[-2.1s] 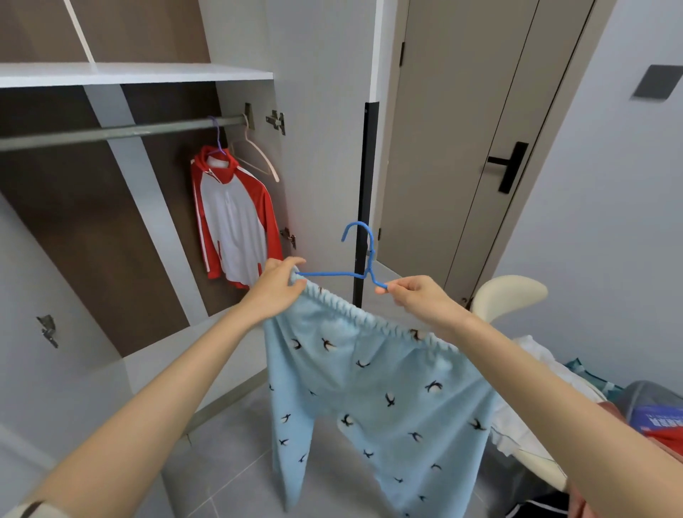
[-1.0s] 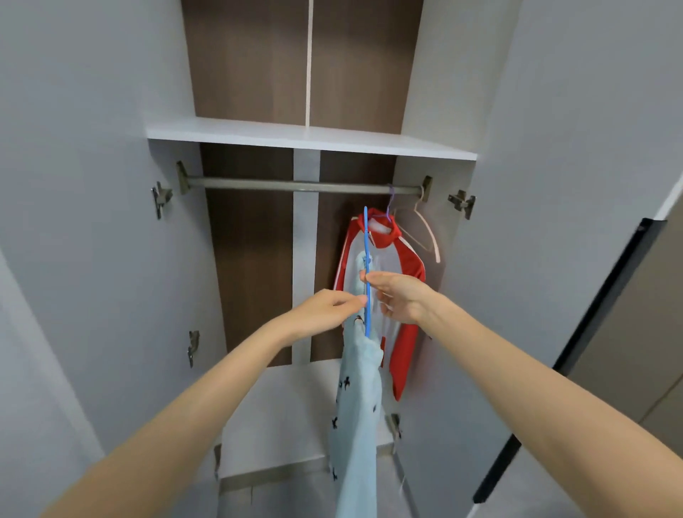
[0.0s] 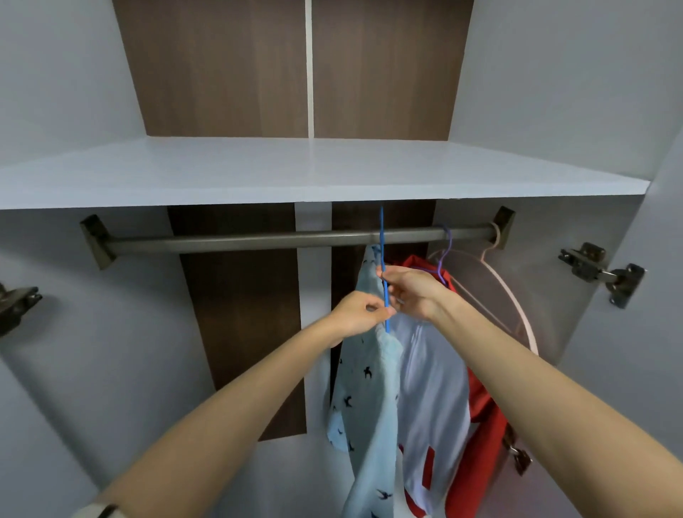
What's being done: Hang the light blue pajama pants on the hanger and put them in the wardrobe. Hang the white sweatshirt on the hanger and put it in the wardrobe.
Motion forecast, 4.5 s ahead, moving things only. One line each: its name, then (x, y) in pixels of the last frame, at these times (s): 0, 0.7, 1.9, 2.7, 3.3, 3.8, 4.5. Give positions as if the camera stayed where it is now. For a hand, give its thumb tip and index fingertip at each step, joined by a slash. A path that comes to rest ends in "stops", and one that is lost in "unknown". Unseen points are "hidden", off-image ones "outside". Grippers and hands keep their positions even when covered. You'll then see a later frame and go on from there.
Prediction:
light blue pajama pants: (369, 395) (383, 399) outside outside hidden hidden hidden
blue hanger: (384, 273) (383, 277) (456, 492) hidden hidden hidden hidden
left hand: (394, 308)/(390, 318) (400, 321)/(396, 321) unknown
right hand: (379, 276)/(374, 271) (397, 288)/(389, 279) unknown

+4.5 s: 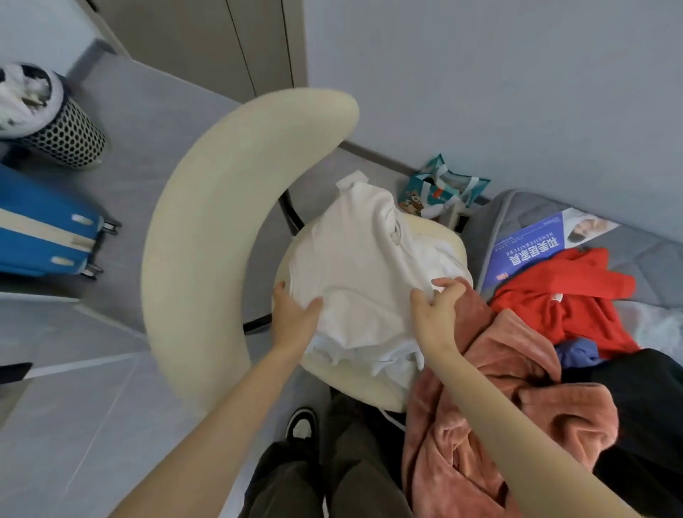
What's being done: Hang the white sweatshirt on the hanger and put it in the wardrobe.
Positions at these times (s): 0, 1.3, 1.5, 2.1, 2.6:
white sweatshirt with red stripes: (361, 278) (391, 355) (377, 327) (371, 328) (362, 331)
left hand: (318, 297)/(293, 283) (336, 332)/(346, 319) (328, 308)/(340, 279) (351, 283)/(337, 252) (363, 237)/(357, 191)
right hand: (417, 291)/(433, 283) (462, 354)/(453, 343) (422, 298)/(421, 276) (409, 259)/(408, 250) (400, 216)/(393, 202)

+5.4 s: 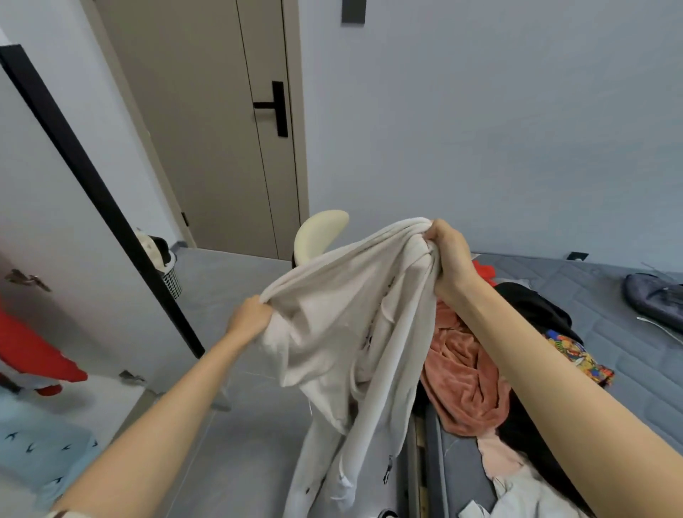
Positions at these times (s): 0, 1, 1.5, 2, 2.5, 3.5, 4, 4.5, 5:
white sweatshirt with red stripes: (357, 331) (420, 232) (397, 276) (391, 303) (402, 281) (417, 295) (419, 294) (412, 292) (397, 288)
left hand: (262, 305)/(269, 310) (396, 176)/(399, 168) (387, 257)/(377, 252) (376, 320)/(355, 314) (365, 285)/(365, 289) (370, 331)/(363, 326) (382, 318)/(384, 322) (353, 293)/(354, 296) (354, 282)/(353, 273)
right hand: (420, 239)/(425, 234) (460, 197)/(467, 189) (432, 271)/(429, 269) (410, 310)/(417, 309) (444, 274)/(440, 270) (395, 309)/(382, 298) (421, 308)/(413, 311) (403, 317)/(395, 302) (397, 303)/(392, 294)

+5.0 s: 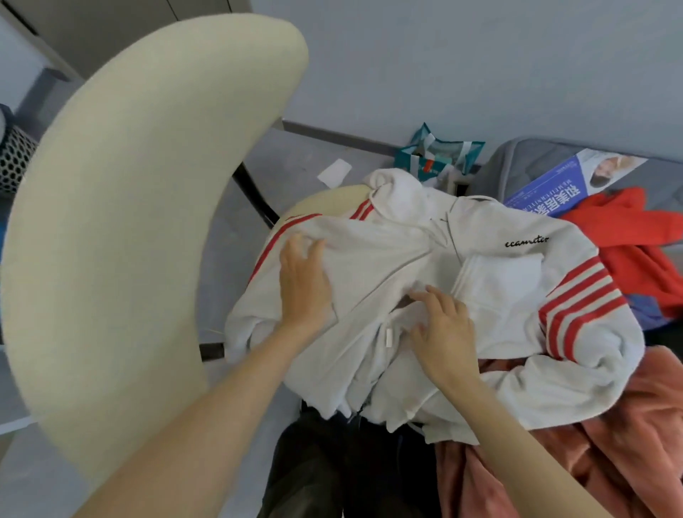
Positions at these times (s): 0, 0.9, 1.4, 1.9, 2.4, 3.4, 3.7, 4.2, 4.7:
white sweatshirt with red stripes: (427, 294) (430, 319) (420, 305) (465, 308) (457, 315) (419, 282) (423, 297) (429, 305) (427, 302)
left hand: (317, 262)/(318, 233) (427, 343)/(404, 313) (446, 354)/(441, 304) (427, 336)/(440, 307) (428, 312)/(417, 302) (357, 259)/(358, 243) (407, 305)/(407, 279) (462, 344)/(461, 334) (482, 324)/(476, 323)
right hand: (418, 332)/(412, 298) (449, 413)/(445, 419) (529, 383)/(548, 388) outside (557, 345)/(547, 320) (420, 183)/(412, 166) (454, 259)/(454, 245) (480, 266)/(487, 255) (486, 219)/(488, 223)

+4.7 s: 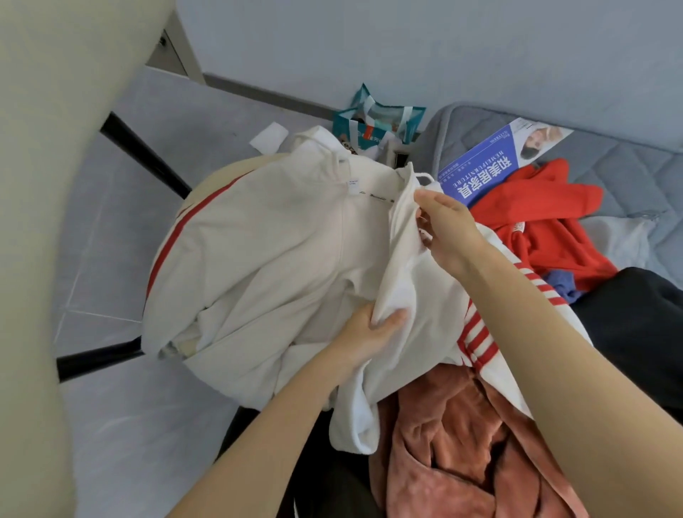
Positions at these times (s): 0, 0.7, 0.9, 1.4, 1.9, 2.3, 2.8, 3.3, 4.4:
white sweatshirt with red stripes: (352, 288) (326, 288) (329, 289) (323, 313) stops
left hand: (407, 310)/(403, 307) (302, 351)/(283, 321) (297, 327)/(293, 296) (292, 475)/(292, 403) unknown
right hand: (413, 194)/(415, 199) (358, 284)/(353, 246) (368, 282)/(365, 254) (405, 475)/(385, 426) unknown

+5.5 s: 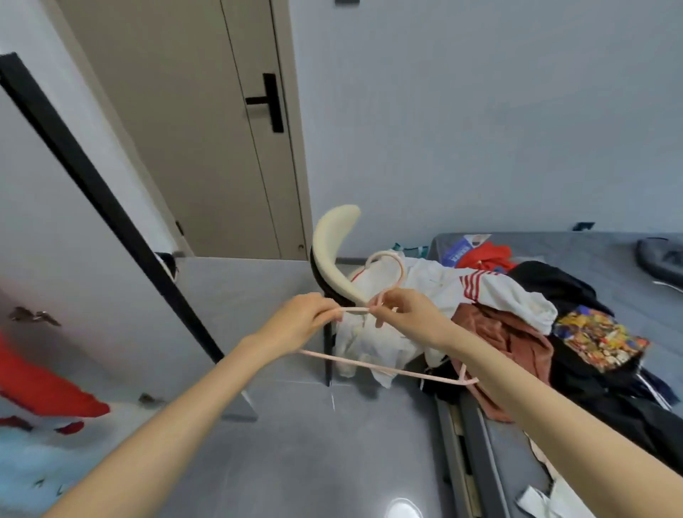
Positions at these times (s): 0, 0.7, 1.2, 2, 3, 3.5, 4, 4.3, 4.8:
white sweatshirt with red stripes: (416, 294) (416, 294) (416, 294) (414, 307) (408, 310) (406, 315) (418, 306) (418, 301) (409, 309)
pink hanger: (379, 331) (484, 270) (456, 240) (439, 255) (399, 272) (397, 276) (401, 267) (407, 264) (398, 253)
left hand: (339, 309)/(338, 319) (414, 253)/(410, 251) (396, 242)/(395, 248) (396, 261)/(394, 266) (390, 279)/(388, 274) (388, 290)/(385, 282) (393, 276)/(392, 267) (407, 278)/(405, 271) (396, 279)/(391, 276)
right hand: (369, 307)/(371, 316) (488, 250)/(485, 259) (460, 225)/(456, 230) (443, 244)/(439, 248) (418, 266)/(419, 271) (407, 268)/(413, 274) (460, 262)/(460, 258) (433, 246)/(429, 243) (416, 272)/(412, 268)

